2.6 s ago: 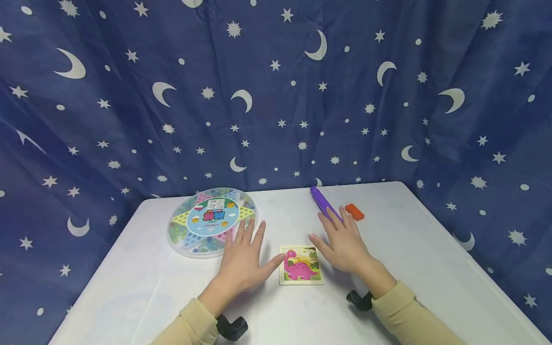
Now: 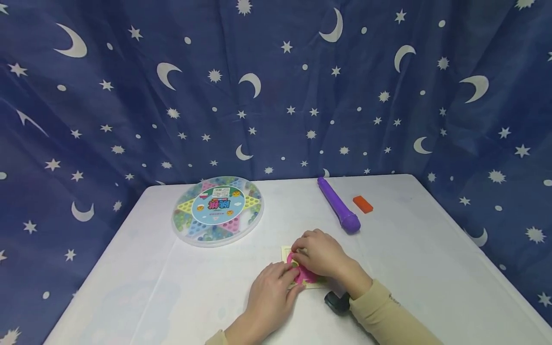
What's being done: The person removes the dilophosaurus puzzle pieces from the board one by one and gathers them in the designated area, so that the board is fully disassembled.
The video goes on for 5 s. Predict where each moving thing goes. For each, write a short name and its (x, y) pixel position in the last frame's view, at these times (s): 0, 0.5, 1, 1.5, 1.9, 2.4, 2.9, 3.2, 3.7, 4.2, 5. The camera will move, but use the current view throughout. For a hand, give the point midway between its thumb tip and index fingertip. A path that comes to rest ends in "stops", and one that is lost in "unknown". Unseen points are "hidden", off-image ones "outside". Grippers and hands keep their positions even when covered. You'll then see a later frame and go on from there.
puzzle piece with pink dinosaur head: (291, 255) (292, 254) (292, 254) (294, 254) (293, 254) (316, 250) (336, 253) (341, 254) (340, 254) hidden hidden
right hand: (291, 254) (292, 254) (294, 253) (293, 253) (292, 251) (314, 242) (335, 244) (339, 246) (341, 245) (325, 246) (299, 247)

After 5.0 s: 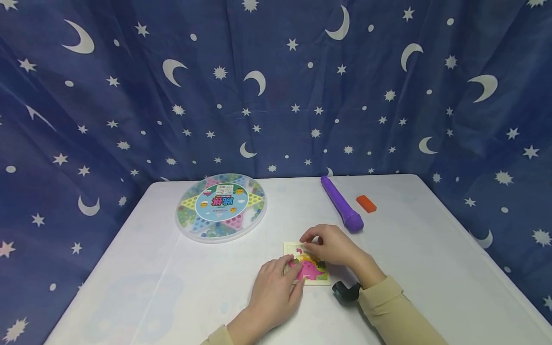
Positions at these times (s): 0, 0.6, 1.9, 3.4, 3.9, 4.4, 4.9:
pale puzzle piece with small pink patch: (302, 249) (302, 249) (302, 250) (302, 250) (302, 249) (303, 248) (316, 245)
right hand: (302, 245) (299, 249) (300, 250) (301, 251) (300, 251) (301, 249) (315, 245)

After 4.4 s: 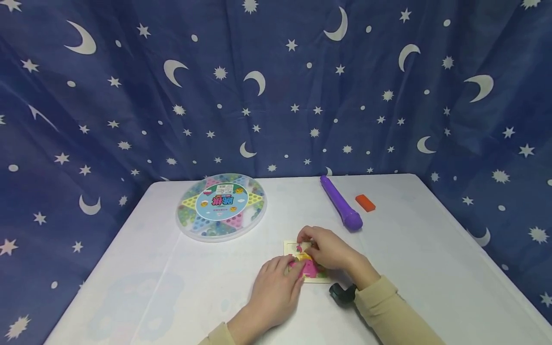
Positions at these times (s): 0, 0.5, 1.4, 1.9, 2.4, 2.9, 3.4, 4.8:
pale puzzle piece with small pink patch: (303, 246) (316, 243) (359, 249) stops
left hand: (303, 269) (304, 270) (304, 269) (303, 270) (305, 272) (307, 274) (309, 276) (313, 276)
right hand: (301, 247) (315, 243) (357, 243) (358, 244) (349, 242) (328, 252) (322, 256) (322, 257)

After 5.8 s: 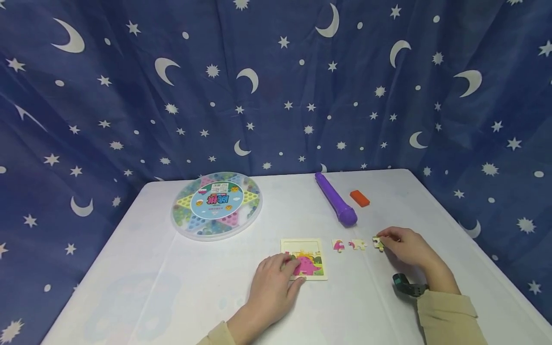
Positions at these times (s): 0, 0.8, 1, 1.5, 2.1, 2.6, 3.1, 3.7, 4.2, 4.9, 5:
puzzle piece with pink dinosaur neck: (291, 256) (291, 256) (291, 256) (291, 256) (291, 256) (293, 256) (294, 254) (315, 247) (337, 254) (342, 261) (342, 261)
right hand: (377, 237) (377, 237) (362, 232) (305, 236) (296, 250) (293, 251) (294, 253) (312, 246) (337, 253) (344, 258) (343, 257)

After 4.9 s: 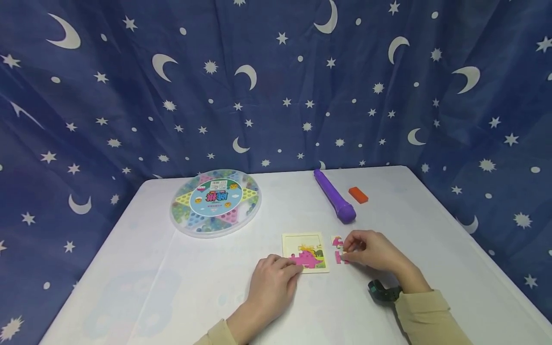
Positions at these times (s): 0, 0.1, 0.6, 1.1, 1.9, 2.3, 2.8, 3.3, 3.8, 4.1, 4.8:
right hand: (343, 254) (342, 253) (334, 250) (311, 244) (304, 250) (305, 248) (305, 249) (304, 248) (304, 248) (303, 248) (306, 253)

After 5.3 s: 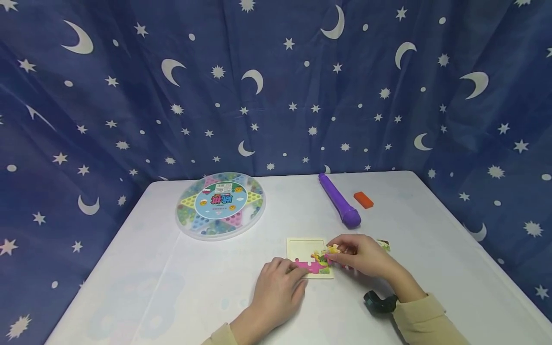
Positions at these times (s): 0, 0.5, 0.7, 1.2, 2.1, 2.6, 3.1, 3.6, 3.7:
puzzle piece with pink and yellow dinosaur back: (332, 253) (357, 259) (365, 261) (368, 264) (368, 265) (367, 270) hidden hidden hidden
right hand: (328, 253) (354, 254) (361, 256) (364, 258) (361, 258) (350, 254) (334, 254) (323, 257) (322, 257)

